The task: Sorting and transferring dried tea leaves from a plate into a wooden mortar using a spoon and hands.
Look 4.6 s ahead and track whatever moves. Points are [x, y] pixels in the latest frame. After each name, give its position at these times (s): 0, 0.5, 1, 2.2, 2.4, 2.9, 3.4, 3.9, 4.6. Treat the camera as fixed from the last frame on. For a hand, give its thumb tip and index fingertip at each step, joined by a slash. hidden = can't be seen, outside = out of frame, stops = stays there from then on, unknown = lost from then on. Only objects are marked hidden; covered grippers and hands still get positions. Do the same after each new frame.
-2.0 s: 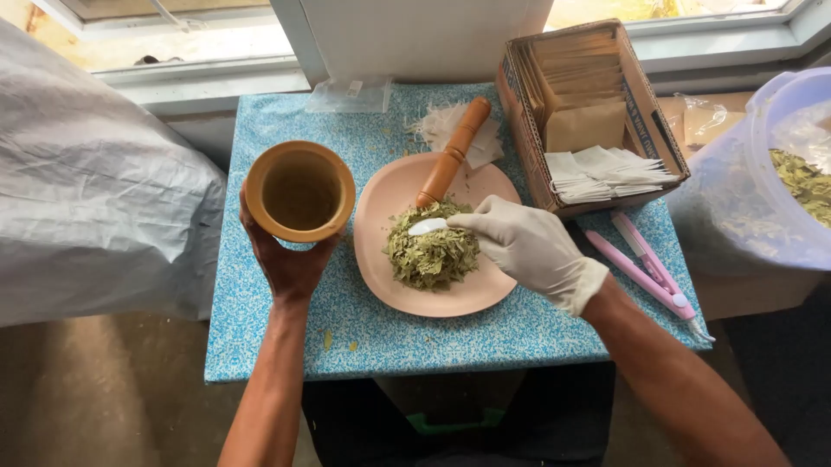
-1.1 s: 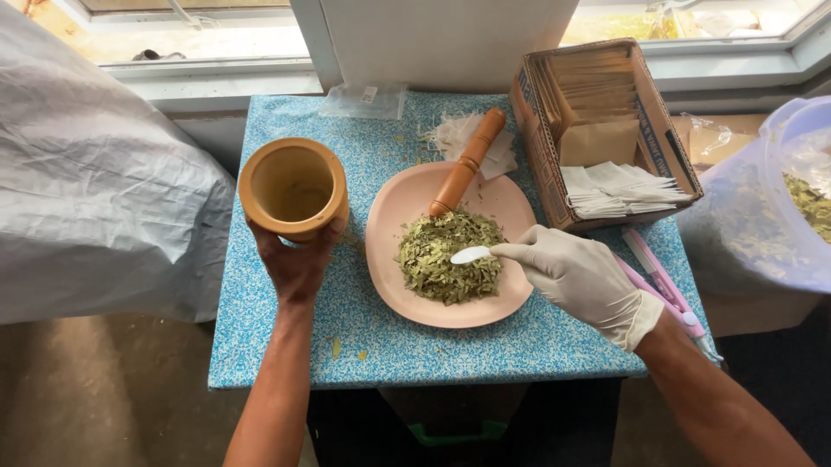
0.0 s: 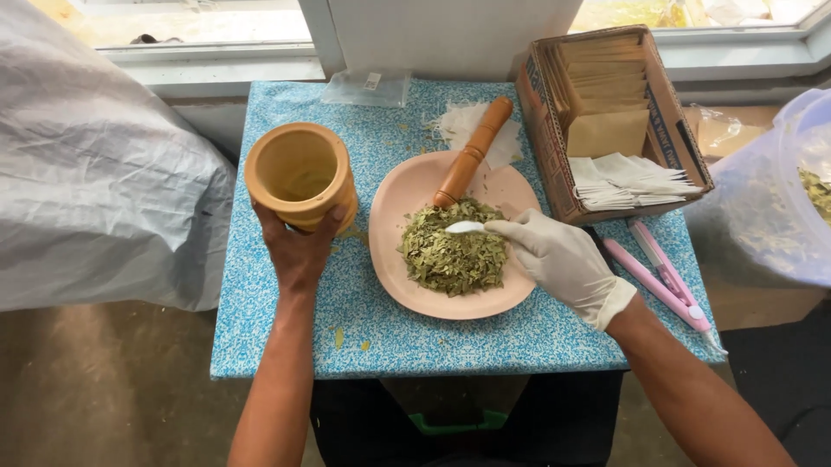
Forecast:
wooden pestle: [474, 150] [474, 150] [474, 150] [474, 150] [474, 150] [471, 154] [473, 159] [482, 145] [343, 114]
white plastic spoon: [483, 227] [471, 247] [464, 224] [517, 210] [509, 211] [501, 219] stops
right hand: [516, 241]/[490, 226] [506, 256]/[476, 244] [509, 227]/[475, 215] [536, 222]/[530, 217] [529, 219]/[528, 228] [493, 137]/[474, 132] [479, 146]/[479, 135] [490, 128]/[472, 117] [344, 90]/[354, 87]

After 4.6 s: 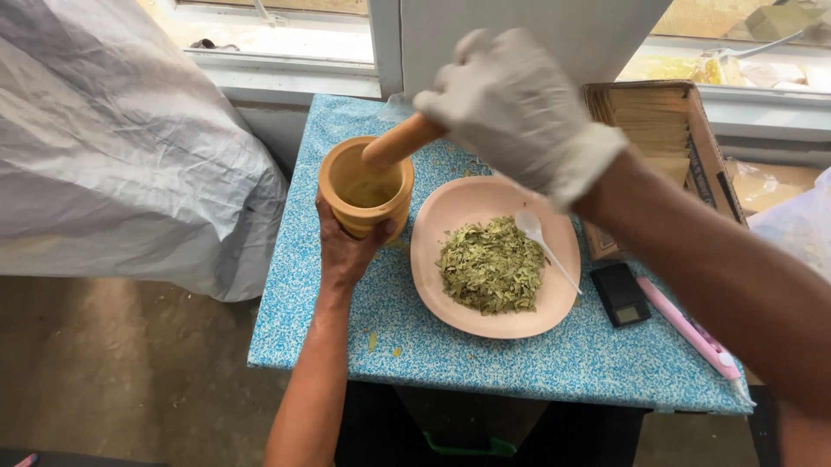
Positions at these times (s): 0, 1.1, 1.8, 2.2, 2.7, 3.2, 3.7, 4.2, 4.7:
wooden pestle: [418, 131] [393, 154] stops
white plastic spoon: [544, 246] [544, 246] [548, 242] [544, 229] [539, 238] [543, 239] [543, 239] [539, 236] [535, 233]
left hand: [392, 220]/[330, 171] [386, 225]/[269, 193] [431, 263]/[415, 235] [419, 258]/[412, 231] [422, 262]/[416, 234] [422, 264]/[416, 238] [424, 263]/[417, 239] [423, 265]/[415, 242] [412, 263]/[415, 244]
right hand: [431, 110]/[442, 108] [542, 209]/[529, 185] [560, 255]/[564, 255] [556, 238]/[560, 240] [554, 244]/[558, 249] [549, 295]/[553, 291] [558, 288]/[566, 288] [480, 219]/[491, 206] [549, 236]/[566, 236]

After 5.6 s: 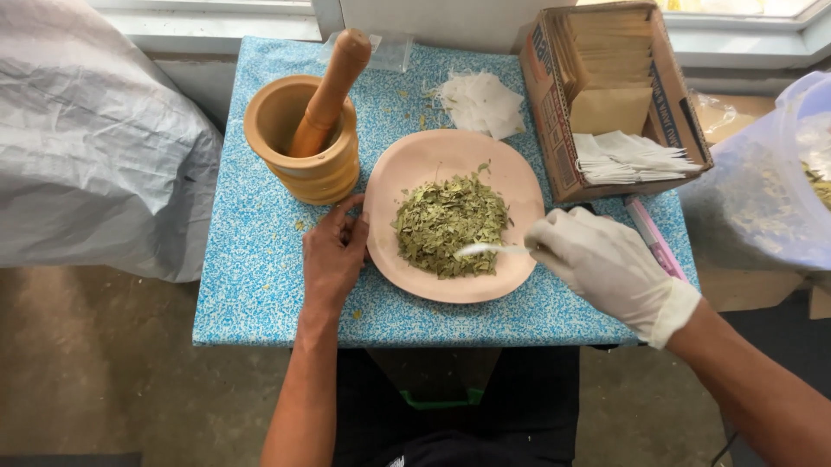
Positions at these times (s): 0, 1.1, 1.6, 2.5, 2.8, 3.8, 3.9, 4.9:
white plastic spoon: [500, 248] [490, 233] [482, 207] [515, 229] [505, 226] [501, 234] [523, 229] [500, 206]
right hand: [530, 254]/[538, 246] [515, 233]/[521, 238] [505, 220]/[513, 211] [546, 238]/[554, 240] [535, 242]/[542, 241] [536, 248]/[539, 245] [553, 246]/[561, 247] [519, 219]/[526, 214]

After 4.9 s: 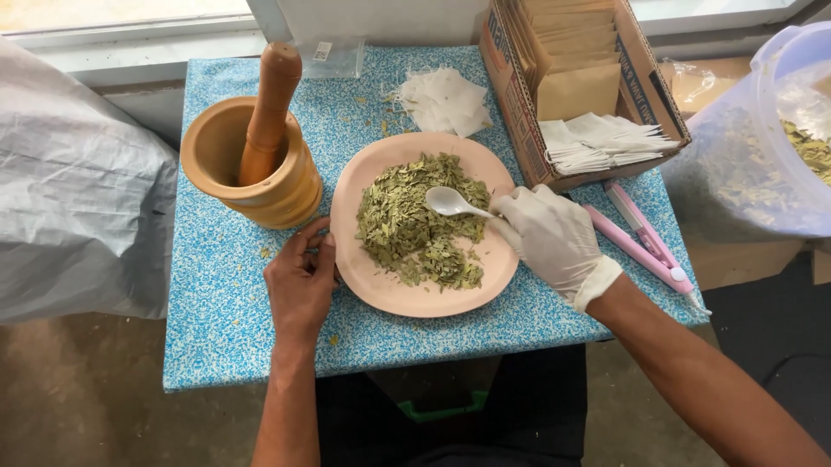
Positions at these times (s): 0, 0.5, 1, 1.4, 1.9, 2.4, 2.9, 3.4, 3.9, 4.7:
white plastic spoon: [471, 209] [486, 254] [511, 207] [450, 229] [478, 216] [480, 222] [481, 224] [481, 224] [480, 222] [473, 243]
right hand: [491, 221]/[498, 215] [513, 251]/[518, 252] [526, 223]/[531, 215] [469, 241]/[475, 233] [499, 230]/[499, 223] [495, 261]/[495, 257] [479, 253]/[492, 251] [497, 164]/[503, 175] [484, 235]/[499, 224] [483, 242]/[489, 233]

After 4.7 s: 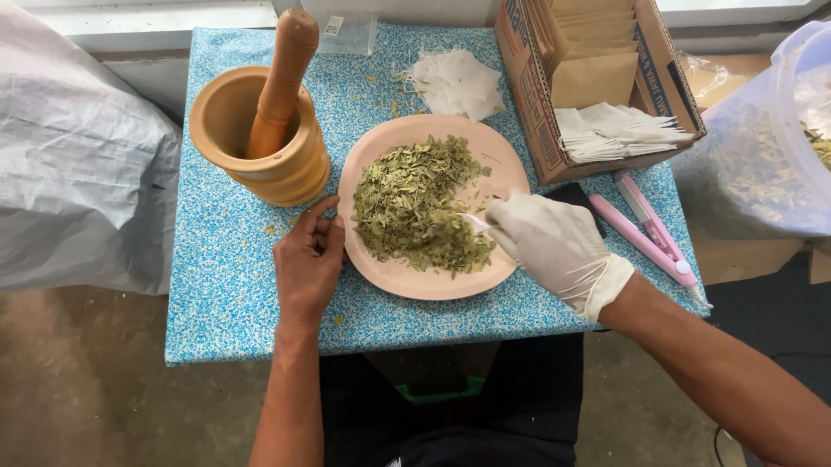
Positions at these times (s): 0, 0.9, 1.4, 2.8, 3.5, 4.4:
white plastic spoon: [484, 226] [491, 205] [478, 223] stops
right hand: [494, 226]/[500, 217] [515, 210]/[508, 209] [458, 206]/[451, 208] [453, 187]/[438, 172] [462, 196]/[439, 156] [497, 150]/[491, 130]

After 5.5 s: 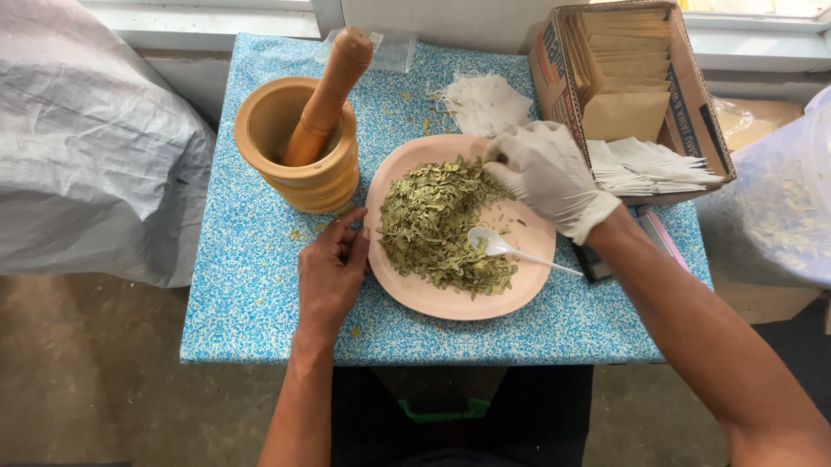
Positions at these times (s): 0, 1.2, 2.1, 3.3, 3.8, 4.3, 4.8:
left hand: [360, 234]/[363, 212] [323, 227]/[337, 245] stops
right hand: [481, 170]/[492, 164] [469, 157]/[472, 150] [453, 161]/[443, 171] [427, 170]/[440, 161] [428, 157]/[440, 158] [525, 174]/[544, 160] [532, 168]/[538, 159]

